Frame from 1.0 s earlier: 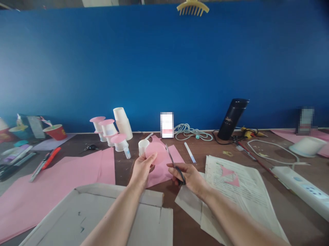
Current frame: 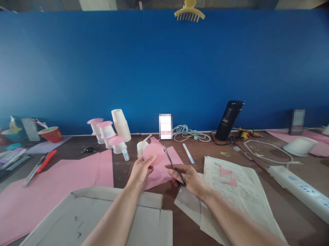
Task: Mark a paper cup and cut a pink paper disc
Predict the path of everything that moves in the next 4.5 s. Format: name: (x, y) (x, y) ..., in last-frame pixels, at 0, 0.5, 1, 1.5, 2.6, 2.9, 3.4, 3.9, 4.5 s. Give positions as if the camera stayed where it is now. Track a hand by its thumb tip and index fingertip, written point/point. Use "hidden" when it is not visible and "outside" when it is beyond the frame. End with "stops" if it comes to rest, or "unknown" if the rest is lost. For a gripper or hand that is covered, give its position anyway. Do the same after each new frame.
pink paper disc: (154, 154) (155, 156) (155, 158) stops
left hand: (156, 156)/(155, 154) (158, 156)/(158, 153) (158, 157)/(158, 155) (160, 158)/(160, 157) stops

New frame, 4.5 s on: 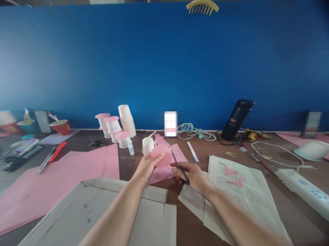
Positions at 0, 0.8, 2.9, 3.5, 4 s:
pink paper disc: (161, 156) (162, 159) hidden (161, 164) (161, 161)
right hand: (172, 167)/(170, 166) (172, 172)/(174, 178) (171, 170)/(173, 176) (171, 167)/(173, 174) (171, 169)/(171, 172)

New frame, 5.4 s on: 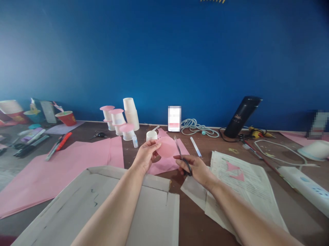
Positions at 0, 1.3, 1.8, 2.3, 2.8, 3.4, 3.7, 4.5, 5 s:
black-handled scissors: (181, 157) (181, 157) (182, 157) (181, 157) (181, 157) (182, 157) (182, 157) (186, 152) (182, 157)
right hand: (176, 159)/(173, 159) (177, 159)/(174, 159) (176, 158)/(174, 158) (176, 159)/(174, 158) (176, 159)/(173, 159) (176, 159)/(173, 158) (176, 159)/(173, 157) (180, 154)/(179, 159) (176, 159)/(174, 159)

